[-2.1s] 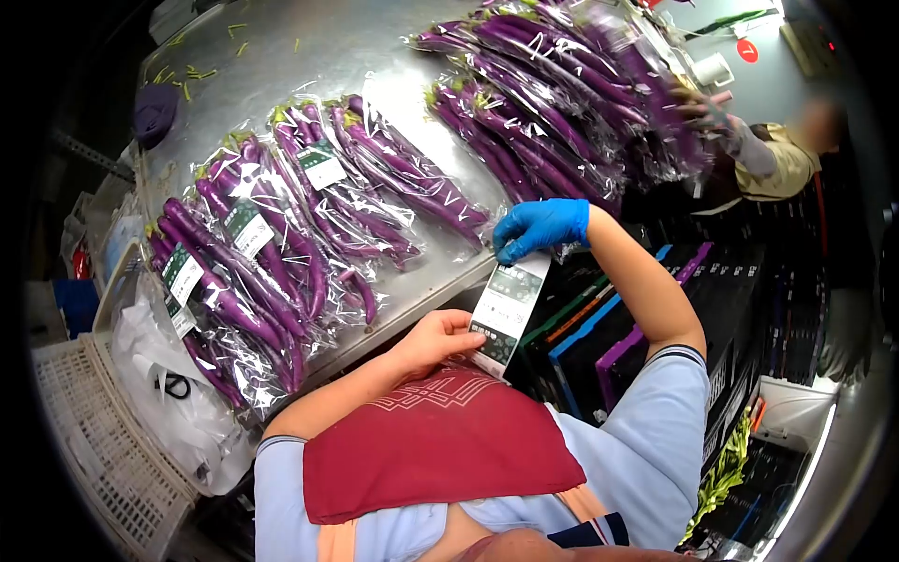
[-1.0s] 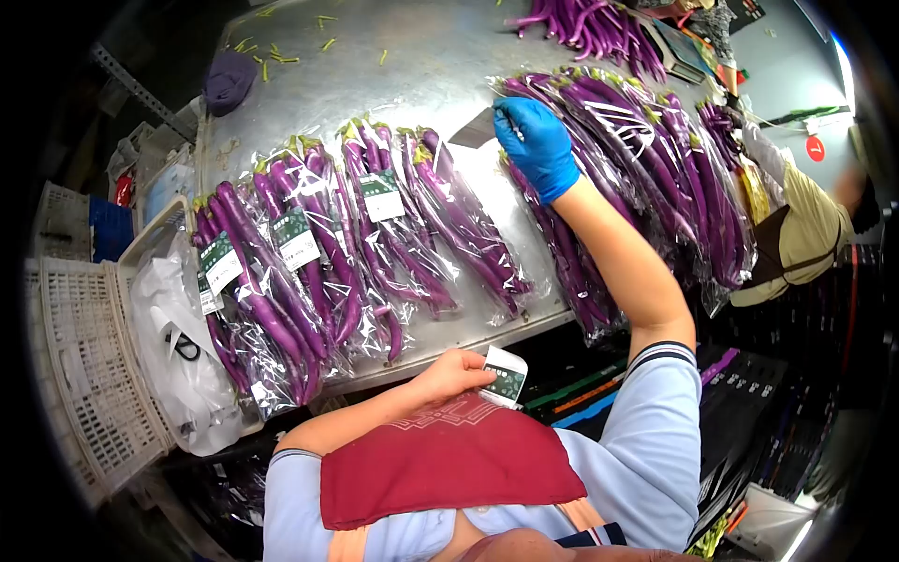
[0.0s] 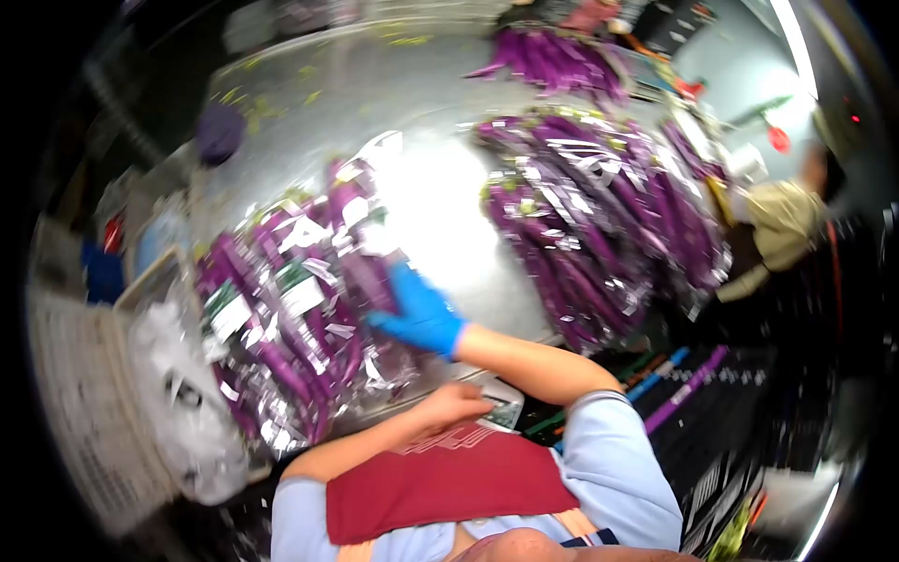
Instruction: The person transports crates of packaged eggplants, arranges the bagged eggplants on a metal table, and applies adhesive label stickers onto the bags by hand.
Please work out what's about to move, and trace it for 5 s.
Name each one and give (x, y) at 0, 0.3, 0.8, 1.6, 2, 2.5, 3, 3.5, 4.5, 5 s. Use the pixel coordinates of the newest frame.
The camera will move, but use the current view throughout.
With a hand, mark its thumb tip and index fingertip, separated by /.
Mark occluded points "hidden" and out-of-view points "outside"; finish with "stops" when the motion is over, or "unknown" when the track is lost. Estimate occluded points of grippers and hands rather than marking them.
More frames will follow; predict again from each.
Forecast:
strip of label stickers: (499, 403) (499, 408) (506, 410) (526, 422) (501, 430) (503, 415) (511, 406) (517, 404) (507, 425) (528, 425)
bag of eggplants: (590, 169) (590, 169) (559, 171) (468, 274) (468, 274) (468, 274) (468, 274) (458, 273) (319, 300) (319, 300)
bag of curved eggplants: hidden hidden hidden (667, 218) (667, 218) (667, 218) (667, 218) (667, 218) (645, 206) (479, 234)
green and white label sticker: (368, 228) (357, 243) stops
green and white label sticker: hidden hidden hidden (528, 409) (500, 409) (520, 357) (453, 193) (446, 252) (294, 264) (294, 264)
left hand: (493, 407)/(482, 414) (489, 412)/(497, 410) (498, 410)/(506, 408) (505, 430)/(513, 425) (495, 413)/(500, 412) (489, 409)/(491, 409) (503, 409)/(503, 410) (509, 409)/(505, 410) (494, 424)/(501, 419) (519, 421)/(530, 417)
right hand: (375, 320)/(389, 261) (525, 227)/(543, 178) (567, 226)/(593, 162) (531, 379)/(527, 367) (502, 412)/(508, 406) (517, 350)/(515, 344) (481, 201)/(483, 197) (464, 307)/(478, 256) (636, 230)/(660, 203) (462, 239)/(484, 192)

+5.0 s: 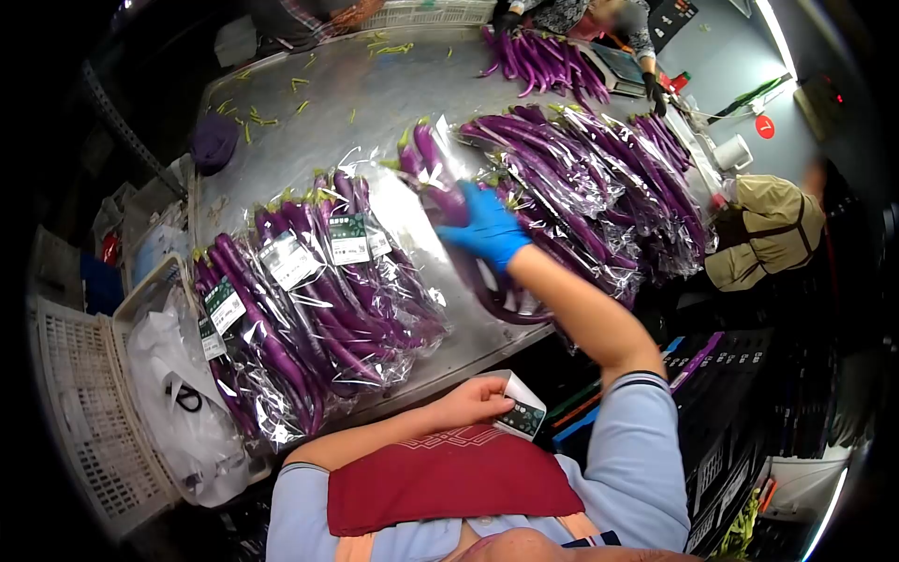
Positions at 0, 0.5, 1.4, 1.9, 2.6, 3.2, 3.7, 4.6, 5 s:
strip of label stickers: (521, 407) (516, 387) (498, 400) (497, 404) (501, 368) (502, 383) (497, 393) (490, 409) (497, 394)
bag of curved eggplants: (464, 225) (452, 257) (452, 257) (452, 257) (452, 257) (452, 257) (476, 247) (279, 325) (279, 325)
green and white label sticker: hidden hidden (496, 386) (503, 348) (511, 297) (447, 230) (462, 227) (258, 290) (258, 290)
left hand: (511, 403)/(522, 400) (496, 377)/(504, 376) (490, 393)/(498, 386) (490, 391)/(492, 391) (491, 380)/(491, 380) (496, 378)/(497, 378) (489, 391)/(490, 392) (483, 402)/(489, 401) (488, 390)/(494, 388)
right hand: (447, 228)/(466, 183) (512, 359)/(508, 347) (497, 390)/(489, 363) (501, 360)/(501, 356) (508, 271)/(507, 270) (472, 270)/(470, 249) (490, 256)/(481, 238) (523, 174)/(536, 149) (558, 143)/(569, 135)

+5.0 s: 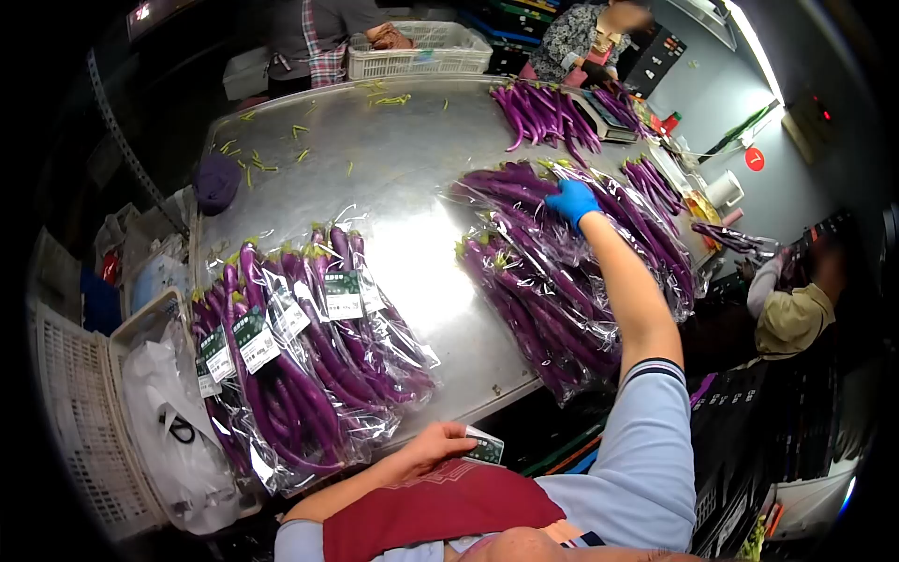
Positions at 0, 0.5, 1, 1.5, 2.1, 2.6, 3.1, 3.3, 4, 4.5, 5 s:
strip of label stickers: (483, 447) (487, 445) (501, 447) (475, 460) (478, 437) (488, 430) (494, 423) (494, 426) (489, 442) (498, 440) (519, 430)
bag of eggplants: (531, 204) (430, 314) (433, 318) (433, 318) (433, 318) (433, 318) (433, 318) (434, 321) (330, 315) stops
bag of eggplants: hidden hidden hidden hidden hidden hidden (540, 268) (540, 268) (540, 268) (557, 276) (446, 311)
green and white label sticker: hidden hidden (509, 435) (478, 445) (477, 418) (444, 251) (427, 306) (428, 308) (319, 292) stops
left hand: (474, 443)/(480, 441) (481, 441)/(493, 431) (478, 461)/(488, 458) (469, 447)/(476, 449) (466, 431)/(476, 424) (477, 434)/(484, 428) (481, 429)/(489, 425) (481, 431)/(489, 428) (477, 451)/(481, 449) (485, 445)/(494, 443) (506, 438)/(513, 433)
right hand: (546, 202)/(557, 192) (470, 346)/(479, 326) (503, 401)/(504, 401) (477, 443)/(477, 434) (477, 421)/(473, 412) (460, 240)/(461, 236) (449, 336)/(448, 315) (443, 333)/(454, 296) (333, 330)/(340, 290) (549, 284)/(563, 263) (477, 302)/(473, 301)

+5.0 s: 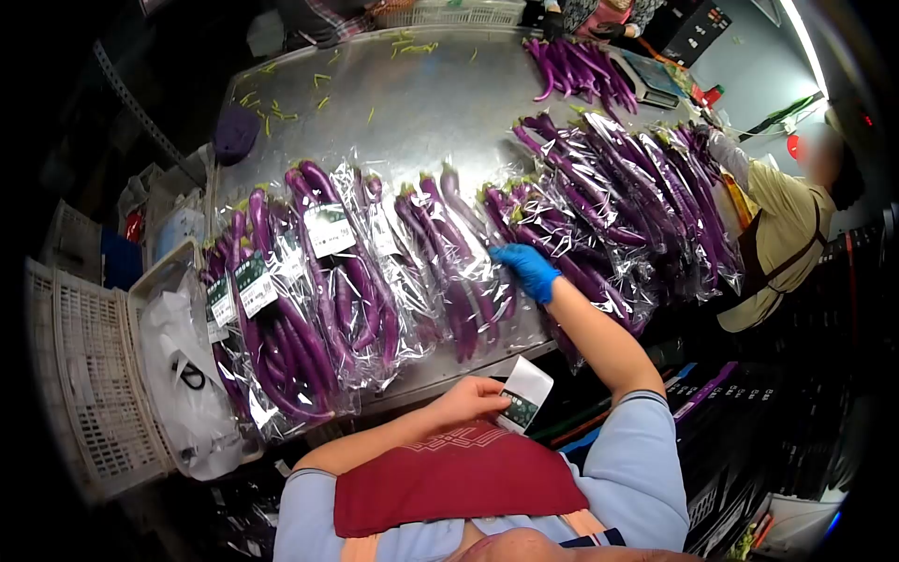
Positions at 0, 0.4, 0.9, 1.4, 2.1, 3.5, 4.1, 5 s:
strip of label stickers: (523, 395) (526, 390) (530, 403) (513, 410) (512, 403) (528, 423) (531, 404) (503, 406)
bag of eggplants: hidden hidden (576, 267) (576, 267) hidden (476, 246) (429, 255) (429, 255)
green and white label sticker: hidden hidden (538, 388) (514, 388) (470, 186) (429, 245) hidden hidden
green and white label sticker: hidden hidden hidden hidden hidden hidden (532, 401) (506, 390)
left hand: (507, 401)/(515, 397) (510, 381)/(517, 379) (512, 409)/(519, 409) (505, 397)/(510, 397) (503, 405)/(504, 406) (520, 427)/(523, 428) (507, 419)/(514, 417) (498, 395)/(501, 395)
right hand: (493, 253)/(489, 252) (510, 369)/(504, 363) (531, 356)/(531, 351) (510, 395)/(517, 389) (491, 183)/(493, 178) (446, 205)/(468, 183) (540, 361)/(540, 361) (505, 383)/(508, 377)

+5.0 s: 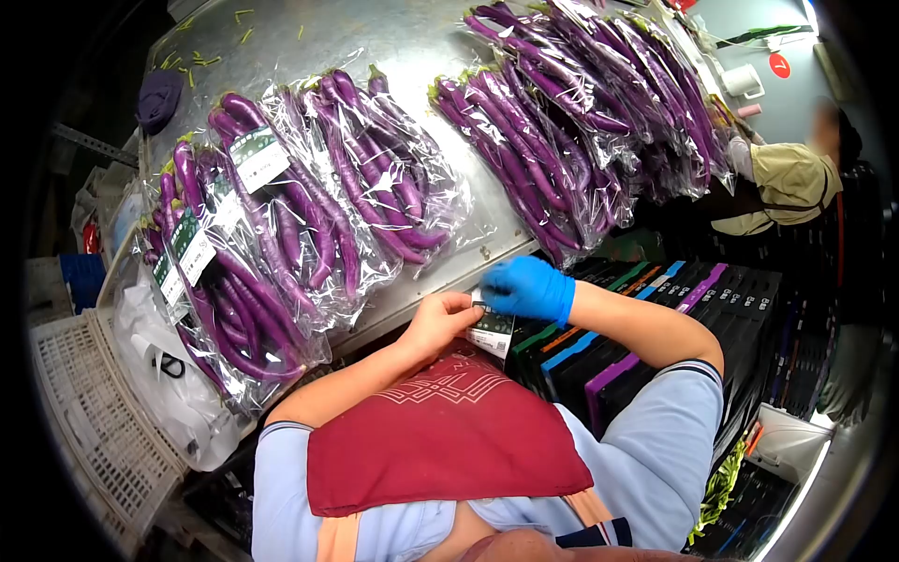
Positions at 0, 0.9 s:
green and white label sticker: (490, 305) (345, 148)
left hand: (482, 312)/(486, 311) (483, 324)/(473, 330)
right hand: (488, 297)/(490, 289) (376, 162)/(371, 157)

